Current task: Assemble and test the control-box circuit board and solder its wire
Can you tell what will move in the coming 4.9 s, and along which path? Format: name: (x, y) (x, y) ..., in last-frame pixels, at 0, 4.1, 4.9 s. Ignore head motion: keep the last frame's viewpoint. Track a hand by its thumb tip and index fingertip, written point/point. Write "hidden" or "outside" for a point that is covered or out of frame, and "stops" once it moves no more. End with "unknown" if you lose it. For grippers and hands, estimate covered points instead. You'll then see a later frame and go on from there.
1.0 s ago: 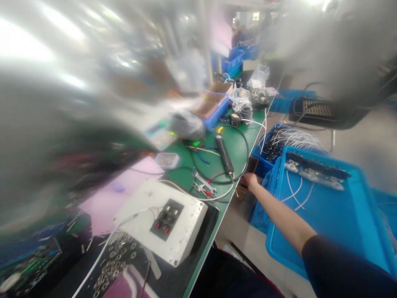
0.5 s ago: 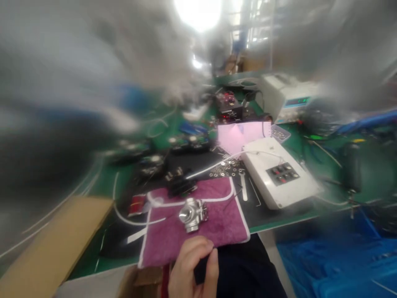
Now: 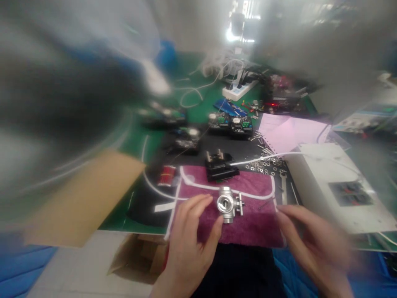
silver metal valve body: (229, 204) (244, 212) (238, 205)
left hand: (215, 217)/(211, 200) (244, 213)/(248, 195) (240, 214)/(239, 183)

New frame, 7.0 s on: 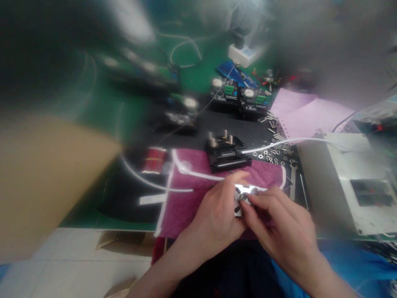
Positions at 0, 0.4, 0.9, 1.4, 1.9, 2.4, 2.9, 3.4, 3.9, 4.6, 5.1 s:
silver metal valve body: (244, 199) (246, 199) (242, 197) (236, 201) stops
black control box with circuit board and white cable: (227, 152) (227, 152) (227, 152) (227, 152) (224, 146) (281, 160) (310, 228) (295, 215) (252, 198) (264, 202) (258, 192)
left hand: (246, 205)/(247, 177) (250, 207)/(247, 175) (243, 212)/(239, 181) (211, 203)/(192, 177) (237, 168)/(216, 131) (292, 176)/(262, 118) unknown
right hand: (246, 208)/(248, 205) (253, 207)/(256, 196) (270, 212)/(269, 208) (271, 215)/(267, 211) (271, 218)/(264, 210) (263, 222)/(291, 191) (307, 259)/(291, 197) (344, 242)/(290, 213) (346, 292)/(321, 260) (317, 272)/(292, 257) (310, 273)/(285, 259)

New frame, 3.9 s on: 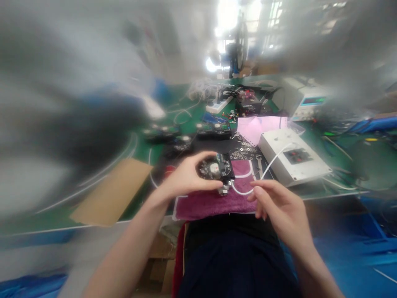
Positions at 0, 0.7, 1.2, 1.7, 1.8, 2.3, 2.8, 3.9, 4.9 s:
black control box with circuit board and white cable: (216, 169) (223, 170) (219, 166) (219, 167) (221, 171) (221, 172) (219, 173) (204, 175) (213, 183)
left hand: (222, 185)/(219, 157) (228, 187)/(226, 155) (226, 182)/(224, 156) (226, 186)/(223, 154) (226, 191)/(225, 156) (227, 190)/(226, 157) (226, 190)/(222, 157) (209, 189)/(199, 156) (217, 198)/(212, 163)
right hand: (255, 189)/(252, 186) (258, 198)/(253, 202) (259, 203)/(253, 208) (262, 204)/(256, 211) (261, 205)/(255, 210) (260, 207)/(253, 213) (259, 208)/(252, 214) (229, 222)/(228, 230) unknown

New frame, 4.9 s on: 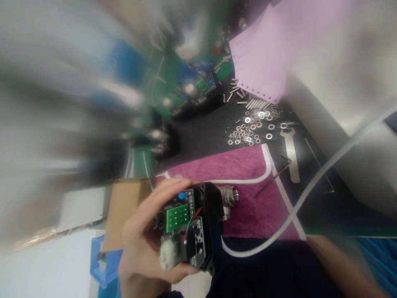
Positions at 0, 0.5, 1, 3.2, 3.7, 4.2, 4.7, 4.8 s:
black control box with circuit board and white cable: (189, 229) (196, 226) (202, 210) (205, 215) (210, 207) (206, 204) stops
left hand: (196, 265)/(183, 188) (208, 257)/(193, 186) (211, 230)/(184, 177) (220, 257)/(182, 180) (219, 238)/(187, 174) (216, 235)/(186, 173) stops

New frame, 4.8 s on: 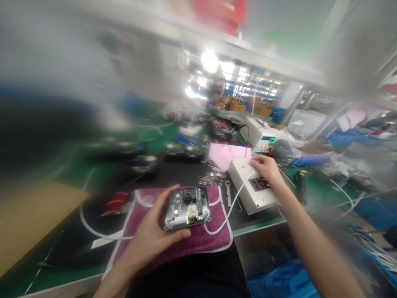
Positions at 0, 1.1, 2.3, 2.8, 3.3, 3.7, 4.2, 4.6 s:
left hand: (190, 228)/(176, 188) (189, 228)/(176, 188) (189, 229)/(176, 188) (187, 227)/(175, 188) (191, 233)/(177, 189) (192, 237)/(178, 189) stops

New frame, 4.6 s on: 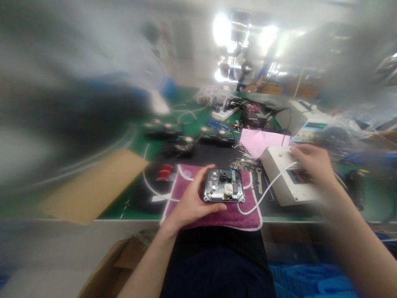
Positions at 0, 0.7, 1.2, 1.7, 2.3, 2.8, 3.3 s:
silver metal valve body: hidden hidden hidden (220, 191) (214, 151) (211, 151) (211, 151)
black control box with circuit board and white cable: (224, 185) (224, 186) (224, 187) (253, 174) (227, 186) stops
left hand: (226, 209)/(214, 167) (227, 211)/(213, 167) (229, 212)/(216, 167) (230, 210)/(227, 179) (223, 159)/(214, 146) (208, 171)/(210, 161) (173, 165)/(174, 161)

